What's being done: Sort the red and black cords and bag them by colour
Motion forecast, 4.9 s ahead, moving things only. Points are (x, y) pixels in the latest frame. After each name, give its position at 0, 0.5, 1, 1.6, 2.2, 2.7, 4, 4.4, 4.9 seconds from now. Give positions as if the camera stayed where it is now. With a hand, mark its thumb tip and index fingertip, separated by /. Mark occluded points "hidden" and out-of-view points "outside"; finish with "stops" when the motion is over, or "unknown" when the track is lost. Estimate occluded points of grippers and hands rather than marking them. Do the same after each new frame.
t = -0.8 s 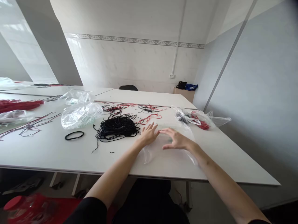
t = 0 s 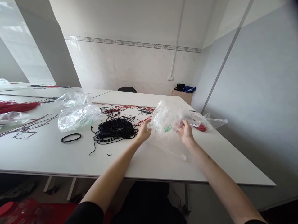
clear plastic bag with green print: (168, 124) (166, 145) (167, 140) stops
left hand: (150, 129)/(150, 119) (150, 132)/(155, 127) (162, 140)/(159, 131) (161, 145)/(157, 133) (161, 141)/(160, 134) (157, 138)/(159, 136) (114, 186)/(123, 183) (144, 124)/(146, 119) (126, 129)/(130, 126)
right hand: (185, 120)/(182, 119) (169, 132)/(168, 126) (167, 135)/(168, 127) (169, 138)/(170, 130) stops

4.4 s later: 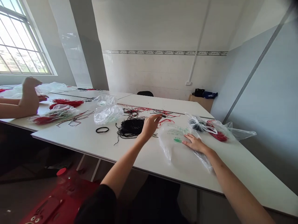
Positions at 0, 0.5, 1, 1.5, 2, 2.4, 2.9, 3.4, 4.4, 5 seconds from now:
knotted black cord loop: hidden hidden hidden hidden (127, 110) (132, 106) (124, 108) (134, 94) (171, 143) (173, 145)
left hand: (160, 124)/(162, 120) (144, 127)/(147, 125) (134, 130)/(137, 129) (134, 115)/(133, 116) (132, 105)/(132, 104) (134, 95)/(134, 95) (130, 93)/(131, 94) (139, 76)/(140, 76) (171, 125)/(171, 125) (171, 125)/(171, 125)

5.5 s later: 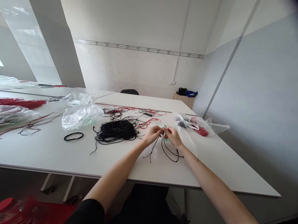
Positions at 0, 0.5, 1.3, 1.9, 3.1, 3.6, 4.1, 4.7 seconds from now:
right hand: (164, 129)/(165, 134) (164, 132)/(166, 137) (162, 137)/(166, 141) (166, 142)/(168, 145) (167, 138)/(171, 143) (165, 138)/(166, 142) (166, 139)/(168, 144) (166, 140)/(170, 143)

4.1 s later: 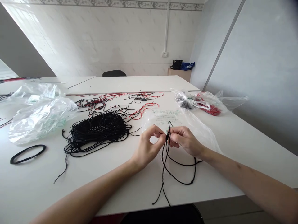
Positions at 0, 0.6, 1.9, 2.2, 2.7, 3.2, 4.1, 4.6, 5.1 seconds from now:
knotted black cord loop: (168, 151) (165, 149) (166, 150) (166, 150) (167, 150) (171, 156) (167, 155) stops
left hand: (164, 136)/(164, 139) (162, 132)/(162, 137) (161, 136)/(162, 140) (162, 137)/(163, 139) (163, 134)/(162, 138) (165, 144)/(163, 147) (163, 142)/(162, 141) (162, 142)/(162, 143) (162, 143)/(162, 144)
right hand: (171, 137)/(175, 144) (172, 138)/(179, 143) (168, 137)/(171, 139) (167, 138)/(172, 141) (169, 138)/(172, 142) (169, 140)/(174, 144) (167, 141)/(171, 148) stops

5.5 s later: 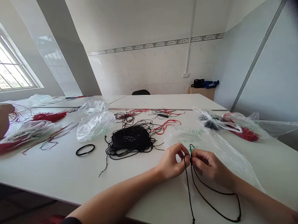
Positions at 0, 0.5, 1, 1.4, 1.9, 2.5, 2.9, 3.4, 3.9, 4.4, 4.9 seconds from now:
knotted black cord loop: (193, 174) (193, 171) (193, 168) (198, 168) (193, 168) (190, 162) (194, 161) (186, 157) (189, 147) (192, 142) (190, 132)
left hand: (189, 158)/(188, 158) (190, 156)/(188, 158) (188, 151)/(187, 154) (192, 151)/(191, 155) (189, 153)/(190, 156) (185, 145)/(185, 149) (181, 141)/(183, 145) (182, 137)/(180, 142) (176, 137)/(175, 137) (173, 139)/(171, 140) (175, 130)/(172, 133)
right hand: (192, 159)/(199, 167) (193, 158)/(198, 166) (194, 156)/(197, 162) (197, 151)/(203, 157) (195, 155)/(202, 159) (196, 144)/(195, 150) (198, 145)/(199, 151) (204, 134)/(201, 142) (205, 134)/(205, 138) (246, 117)/(246, 111) (235, 122)/(232, 108)

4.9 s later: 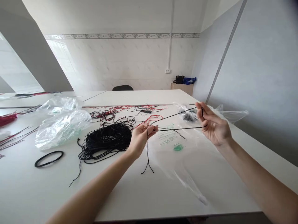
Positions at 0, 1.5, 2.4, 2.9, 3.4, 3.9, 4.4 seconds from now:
knotted black cord loop: (168, 128) (166, 158) (138, 195) (171, 173) (168, 177) (172, 172) (171, 162)
knotted black cord loop: hidden hidden hidden hidden hidden (101, 109) (53, 86)
left hand: (154, 127)/(151, 130) (166, 140)/(165, 147) (165, 195)/(156, 208) (173, 160)/(169, 169) (168, 176)/(165, 176) (174, 172)/(172, 177) (169, 162)/(169, 167)
right hand: (203, 115)/(201, 104) (175, 141)/(171, 123) unknown

